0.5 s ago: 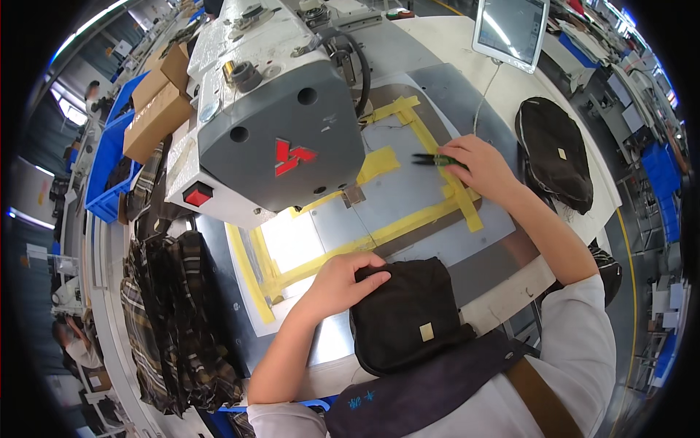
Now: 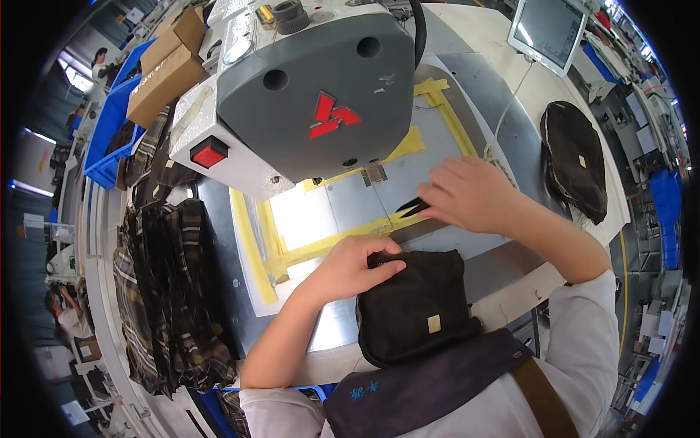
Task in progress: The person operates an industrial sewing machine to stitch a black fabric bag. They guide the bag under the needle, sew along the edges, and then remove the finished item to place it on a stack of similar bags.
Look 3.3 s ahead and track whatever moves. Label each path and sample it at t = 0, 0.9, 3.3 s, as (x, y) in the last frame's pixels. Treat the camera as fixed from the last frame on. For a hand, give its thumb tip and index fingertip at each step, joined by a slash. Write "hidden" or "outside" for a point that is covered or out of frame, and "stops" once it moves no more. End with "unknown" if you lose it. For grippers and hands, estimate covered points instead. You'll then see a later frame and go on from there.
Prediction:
black fabric bag with cream label: (413, 307) (418, 289) (572, 147)
green thread snips: (421, 204) (429, 153) (429, 153)
left hand: (397, 266)/(395, 262) (386, 239)/(383, 235) (389, 242)/(391, 223)
right hand: (430, 204)/(429, 192) (400, 230)/(398, 221) (595, 135)/(605, 116)

